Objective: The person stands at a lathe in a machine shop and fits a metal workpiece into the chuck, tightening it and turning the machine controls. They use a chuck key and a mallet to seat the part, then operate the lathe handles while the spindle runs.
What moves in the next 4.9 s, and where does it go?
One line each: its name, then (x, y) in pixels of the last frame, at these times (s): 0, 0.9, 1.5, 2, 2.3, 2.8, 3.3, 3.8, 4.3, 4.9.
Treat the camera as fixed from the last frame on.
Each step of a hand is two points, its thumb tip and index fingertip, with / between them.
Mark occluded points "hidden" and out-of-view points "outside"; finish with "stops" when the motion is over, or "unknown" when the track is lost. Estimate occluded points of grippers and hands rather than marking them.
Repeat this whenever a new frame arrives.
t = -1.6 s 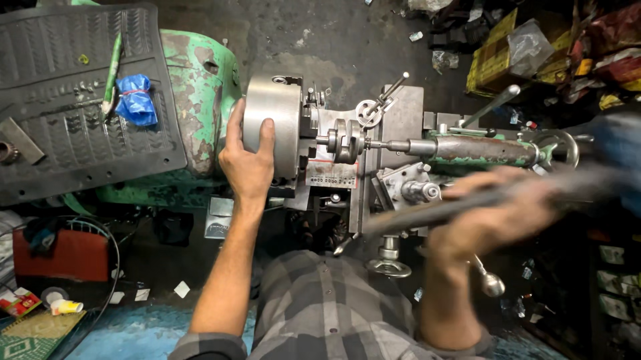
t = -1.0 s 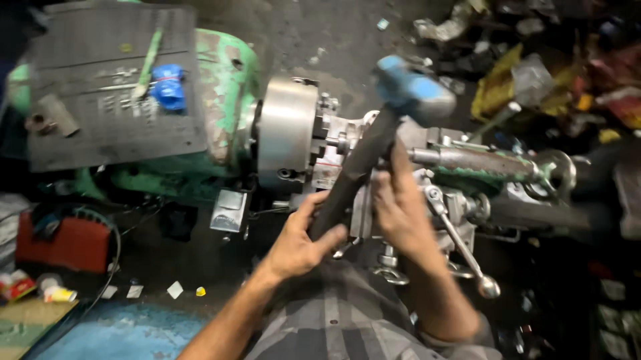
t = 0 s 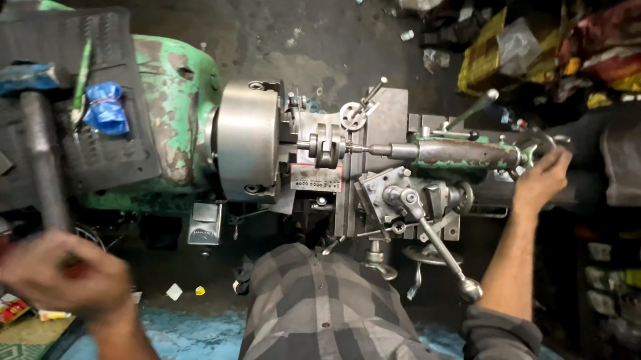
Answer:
left hand: (85, 242)/(77, 236) (221, 232)/(184, 214) (227, 229)/(193, 213) (229, 225)/(195, 211) (228, 223)/(194, 209) (228, 222)/(195, 211) (228, 222)/(193, 208) (229, 220)/(194, 208) (220, 228)/(187, 208) (234, 203)/(213, 185)
right hand: (559, 143)/(556, 138) (479, 144)/(474, 140) (478, 143)/(472, 140) (479, 144)/(472, 140) (478, 146)/(472, 140) (404, 140)/(399, 116) (361, 131)/(346, 117) (394, 118)/(382, 101) (459, 133)/(453, 127) (460, 133)/(453, 125)

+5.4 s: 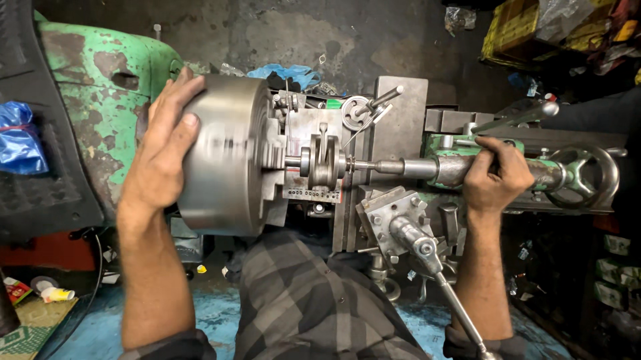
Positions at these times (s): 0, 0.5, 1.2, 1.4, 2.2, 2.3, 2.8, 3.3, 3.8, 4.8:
blue-headed hammer: (5, 315) (5, 315) (5, 315) (5, 315) outside outside (368, 189) (366, 289) (590, 352) outside
round steel lathe chuck: (224, 156) (226, 154) (222, 155) (224, 155) (237, 146) (237, 146) (237, 146) (230, 152) stops
left hand: (192, 115)/(200, 79) (187, 117)/(197, 82) (205, 233)/(198, 207) (216, 224)/(220, 209) outside outside (290, 297)/(290, 275) (200, 162)/(159, 134) (194, 162)/(180, 153) (30, 304)/(16, 269)
right hand: (491, 150)/(481, 141) (492, 148)/(482, 142) (494, 150)/(482, 141) (492, 150)/(481, 141) (464, 203)/(465, 195) (373, 149)/(375, 140) (301, 184)/(298, 160) (392, 231)/(364, 221) (597, 339)/(576, 265) unknown

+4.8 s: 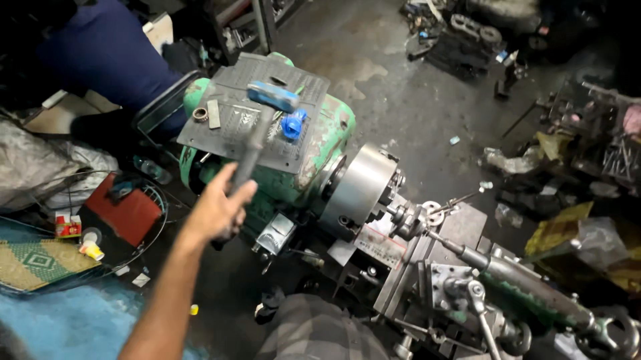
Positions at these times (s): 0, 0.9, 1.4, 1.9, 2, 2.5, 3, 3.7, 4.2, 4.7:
blue-headed hammer: (256, 140) (268, 134) stops
left hand: (255, 188)/(249, 174) (288, 226)/(284, 214) (280, 235)/(266, 212) (286, 245)/(273, 217) (285, 246)/(272, 218) (291, 249)/(276, 218) (293, 248)/(274, 221) (277, 223)/(264, 220) (290, 248)/(270, 222) (292, 246)/(272, 225)

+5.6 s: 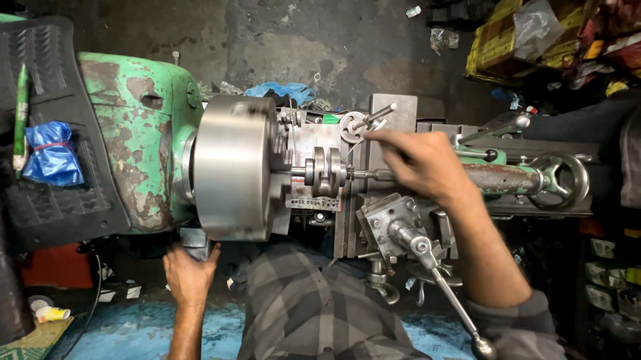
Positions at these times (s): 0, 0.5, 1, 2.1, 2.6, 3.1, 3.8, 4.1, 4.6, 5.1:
blue-headed hammer: (8, 275) (8, 275) (8, 275) (8, 275) (8, 275) (8, 275) outside (70, 315) (371, 288) outside
round steel lathe chuck: (236, 168) (236, 168) (236, 168) (236, 168) (236, 167) (240, 169) (240, 195) (240, 195) (234, 179) (239, 176)
left hand: (219, 246)/(178, 237) (213, 240)/(178, 236) (203, 219)/(187, 192) (241, 238)/(208, 226) (227, 241)/(205, 234) (228, 231)/(223, 215) (29, 250)/outside (184, 294)/(185, 292) (227, 200)/(182, 180) (225, 191)/(187, 169)
right hand: (387, 149)/(370, 136) (450, 153)/(441, 147) (452, 155)/(443, 147) (457, 154)/(446, 148) (458, 154)/(448, 147) (455, 157)/(447, 150) (485, 313)/(472, 304) outside/(341, 331) (358, 235)/(362, 226) outside/(526, 323)

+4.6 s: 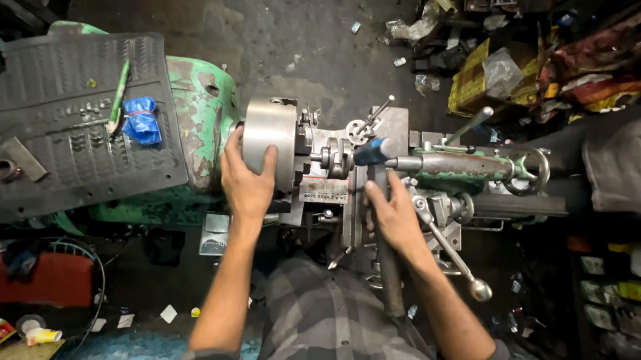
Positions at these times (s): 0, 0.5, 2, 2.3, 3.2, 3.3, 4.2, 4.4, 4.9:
blue-headed hammer: (383, 210) (507, 203) (61, 136) (118, 137) stops
left hand: (270, 151)/(239, 133) (266, 149)/(239, 132) (90, 177)/(57, 166) (145, 220)/(136, 209) (224, 229)/(195, 215) (225, 231)/(195, 217) (243, 216)/(223, 199) (251, 170)/(248, 144) (255, 101)/(259, 90)
right hand: (369, 186)/(371, 183) (493, 206)/(486, 173) (544, 156)/(545, 152) (537, 158)/(550, 156) (472, 152)/(465, 151) (472, 153)/(465, 151) (536, 166)/(548, 167) (552, 173)/(551, 167) (547, 167)/(546, 163)

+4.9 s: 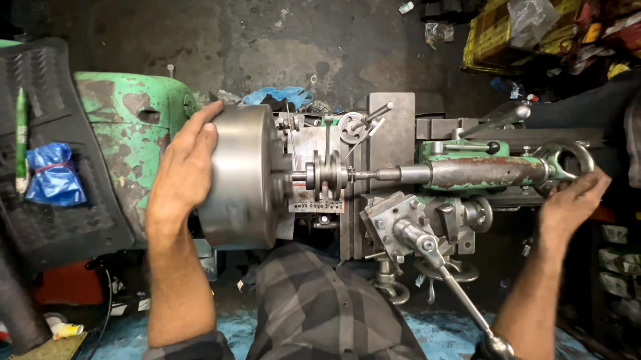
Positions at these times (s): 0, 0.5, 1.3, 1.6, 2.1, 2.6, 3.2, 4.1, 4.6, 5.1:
blue-headed hammer: (12, 270) (12, 270) (12, 270) (12, 270) (12, 270) (12, 270) (36, 300) (598, 323) (392, 266) outside
round steel lathe chuck: (238, 177) (238, 175) (239, 174) (236, 174) (237, 175) (239, 186) (239, 186) (239, 191) stops
left hand: (208, 127)/(216, 105) (207, 121)/(217, 102) (202, 168)/(201, 135) (227, 240)/(198, 218) (232, 249)/(220, 214) (98, 278)/(37, 280) (178, 311)/(161, 311) (244, 190)/(220, 171) (290, 278)/(271, 250) (104, 297)/(94, 290)
right hand: (593, 170)/(590, 162) (505, 159)/(494, 149) (506, 164)/(494, 152) (505, 163)/(493, 153) (502, 159)/(493, 149) (556, 220)/(555, 205) (367, 340)/(351, 316) outside/(555, 282) (386, 238)/(373, 217) (611, 206)/(618, 189)

